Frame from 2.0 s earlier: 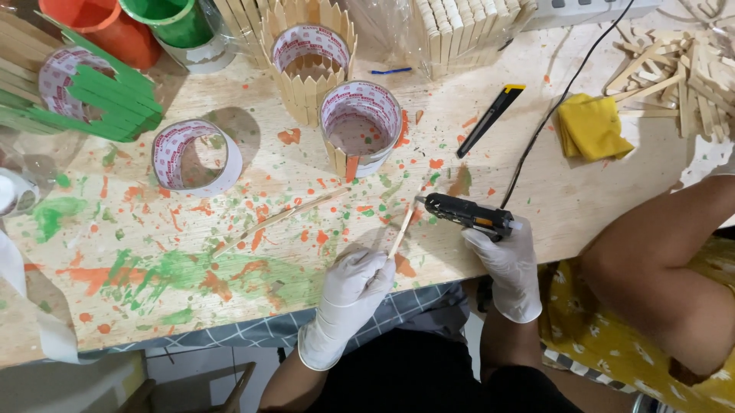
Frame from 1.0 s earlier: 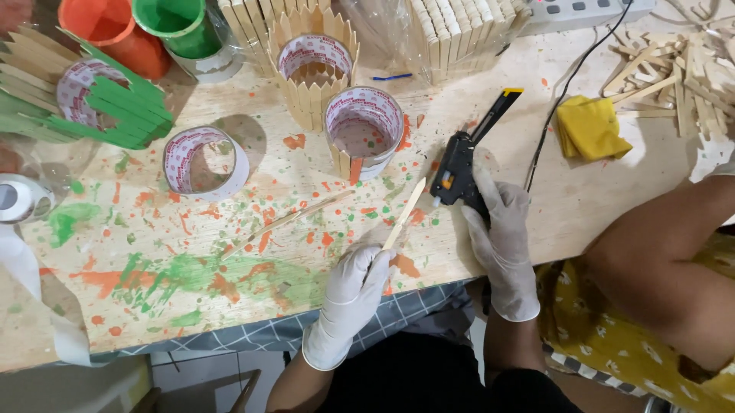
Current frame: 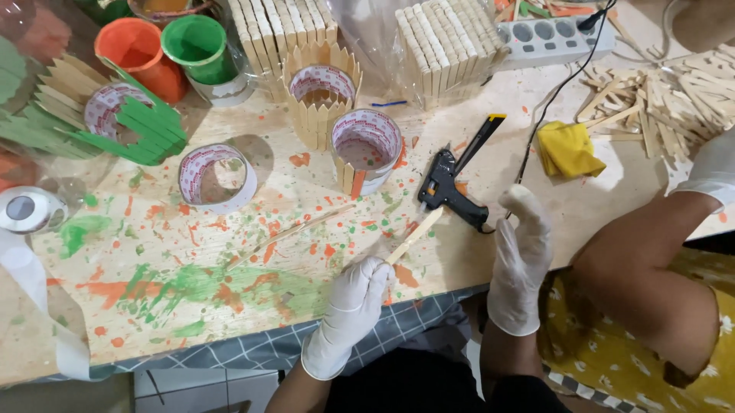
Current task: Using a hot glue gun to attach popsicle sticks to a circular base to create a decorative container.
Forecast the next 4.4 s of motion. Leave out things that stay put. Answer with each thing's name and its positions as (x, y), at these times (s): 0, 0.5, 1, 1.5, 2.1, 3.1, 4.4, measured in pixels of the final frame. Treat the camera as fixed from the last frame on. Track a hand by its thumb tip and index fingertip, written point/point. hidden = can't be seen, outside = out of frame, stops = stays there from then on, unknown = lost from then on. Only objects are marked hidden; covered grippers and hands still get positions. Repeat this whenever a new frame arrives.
plain pointed popsicle stick: (415, 236) (414, 241) (410, 242) (408, 215) (369, 188) stops
left hand: (382, 268)/(388, 282) (383, 271)/(388, 278) (384, 267)/(386, 251) (387, 272)/(391, 254) (393, 274)/(397, 261) stops
right hand: (502, 216)/(516, 197) (434, 227)/(435, 206) (443, 223)/(446, 213) (435, 204)/(439, 194) (385, 181)/(380, 172) (383, 182)/(376, 173) (381, 177)/(375, 165)

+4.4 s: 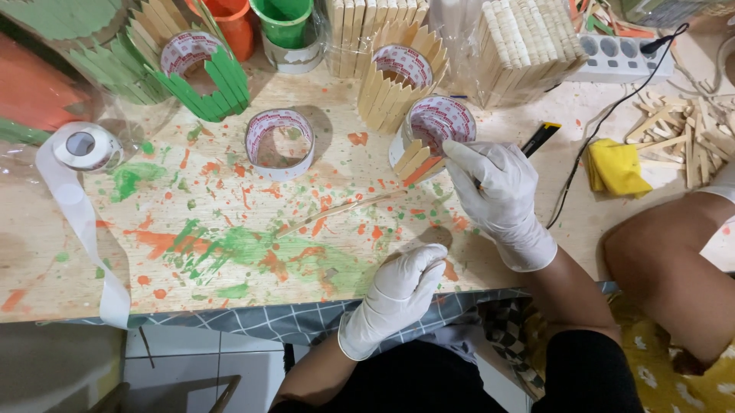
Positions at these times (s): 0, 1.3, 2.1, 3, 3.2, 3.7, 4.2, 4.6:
right hand: (447, 162)/(445, 149) (447, 160)/(446, 144) (427, 176)/(439, 155) (425, 182)/(436, 149) (426, 182)/(436, 150) (418, 181)/(438, 146) (417, 174)/(436, 148) (420, 163)/(428, 151)

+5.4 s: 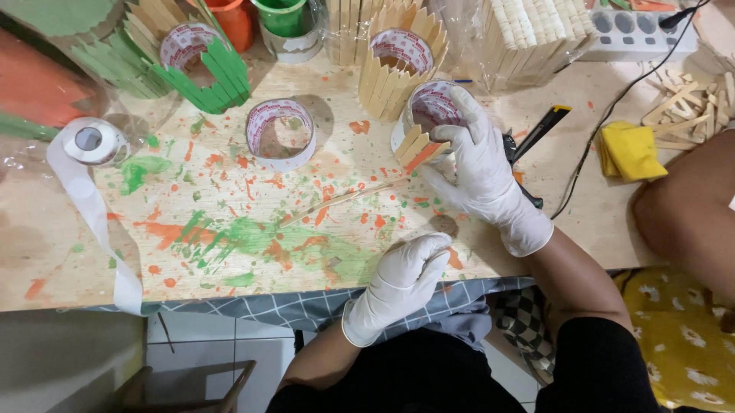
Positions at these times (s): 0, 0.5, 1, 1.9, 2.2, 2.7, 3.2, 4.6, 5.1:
black hot glue gun: (516, 166) (516, 166) (516, 166) (516, 166) (516, 166) (516, 166) (516, 166) (491, 180) (493, 187)
orange painted wooden stick: (346, 196) (346, 196) (346, 196) (346, 196) (346, 196) (346, 196) (346, 196) (356, 194) (481, 243)
left hand: (450, 254)/(451, 240) (450, 252)/(451, 240) (444, 250)/(448, 239) (431, 249)/(439, 240) (461, 255)/(465, 247) (466, 252)/(471, 242) (427, 235)/(437, 231) (341, 223)/(338, 212) (451, 264)/(450, 253)
right hand: (416, 168)/(430, 133) (417, 172)/(431, 129) (419, 169)/(430, 118) (539, 221)/(579, 171) (573, 203)/(615, 173) (570, 205)/(603, 170) (493, 212)/(535, 163) (489, 202)/(503, 163) (511, 233)/(509, 231)

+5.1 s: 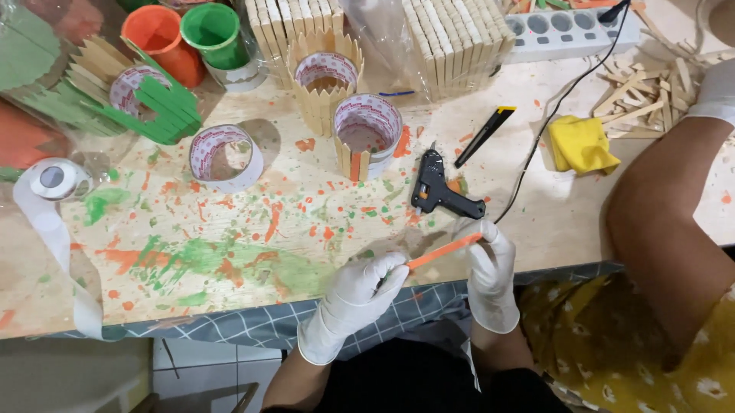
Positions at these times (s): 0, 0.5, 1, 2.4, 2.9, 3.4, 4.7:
orange painted wooden stick: (443, 250) (448, 262) (443, 253) (433, 251) (414, 246) (417, 242) (411, 253)
left hand: (403, 271)/(402, 261) (399, 277)/(416, 271) (389, 273)/(387, 250) (399, 266)/(400, 240) (390, 256)/(395, 240) (413, 260)/(403, 252) (396, 256)/(398, 260)
right hand: (469, 238)/(468, 235) (486, 233)/(472, 251) (487, 230)/(477, 245) (477, 238)/(465, 243) (444, 252)/(446, 238) (447, 247)/(448, 233) (433, 252)/(435, 246)

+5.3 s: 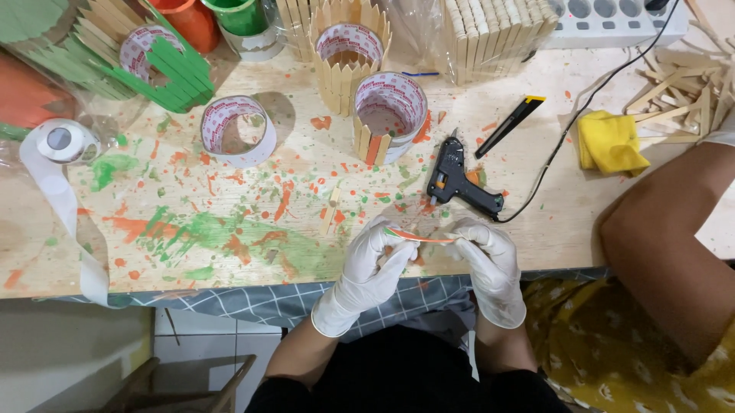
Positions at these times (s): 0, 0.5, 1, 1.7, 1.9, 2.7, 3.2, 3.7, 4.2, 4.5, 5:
orange painted wooden stick: (421, 240) (427, 243) (421, 239) (423, 219) (417, 221) (426, 216) (414, 235) (423, 242) (436, 233) (440, 231) (450, 228)
short green stick piece: (330, 212) (330, 212) (330, 212) (330, 212) (330, 206) (343, 202) stops
left hand: (412, 242)/(413, 253) (413, 246)/(409, 244) (409, 242)/(405, 237) (350, 231)/(336, 217) (342, 224)/(316, 215) (333, 216)/(331, 207) (406, 257)/(382, 211) (414, 253)/(392, 256) (421, 242)/(400, 258) (424, 244)/(413, 258) (442, 246)/(430, 264)
right hand: (454, 241)/(450, 243) (459, 243)/(457, 246) (450, 245)/(455, 241) (452, 234)/(452, 226) (449, 236)/(449, 229) (458, 231)/(454, 222) (442, 239)/(439, 232) (435, 239)/(446, 231) (440, 235)/(459, 243) (442, 230)/(475, 248) (451, 228)/(470, 244)

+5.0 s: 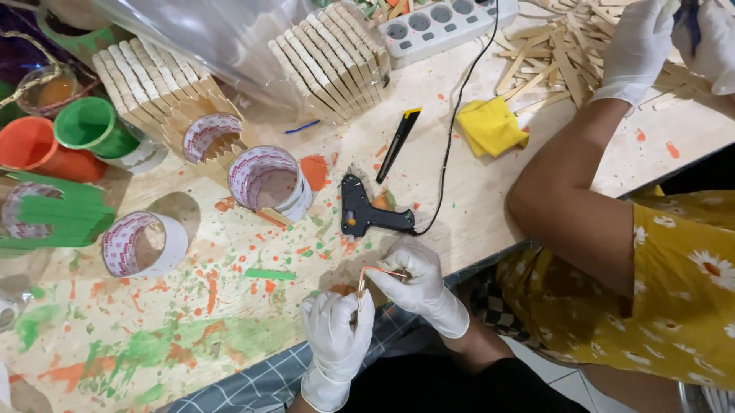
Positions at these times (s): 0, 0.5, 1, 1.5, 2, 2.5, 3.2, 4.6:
orange painted wooden stick: (366, 270) (374, 316) hidden hidden hidden hidden hidden hidden
short green stick piece: (270, 274) (270, 274) (270, 274) (270, 274) (278, 278) (305, 282) (303, 272) hidden
left hand: (365, 289)/(359, 310) (337, 333)/(327, 347) (271, 327)/(277, 305) (278, 294)/(264, 273) (274, 288)/(266, 287) (302, 291)/(298, 284) (303, 280)/(306, 275) (298, 293)/(299, 282)
right hand: (367, 270)/(390, 277) (382, 329)/(382, 314) (451, 149)/(425, 114) (380, 192)/(365, 179) (391, 210)/(383, 200) (371, 232)/(385, 182) (389, 226)/(374, 187) (517, 0)/outside

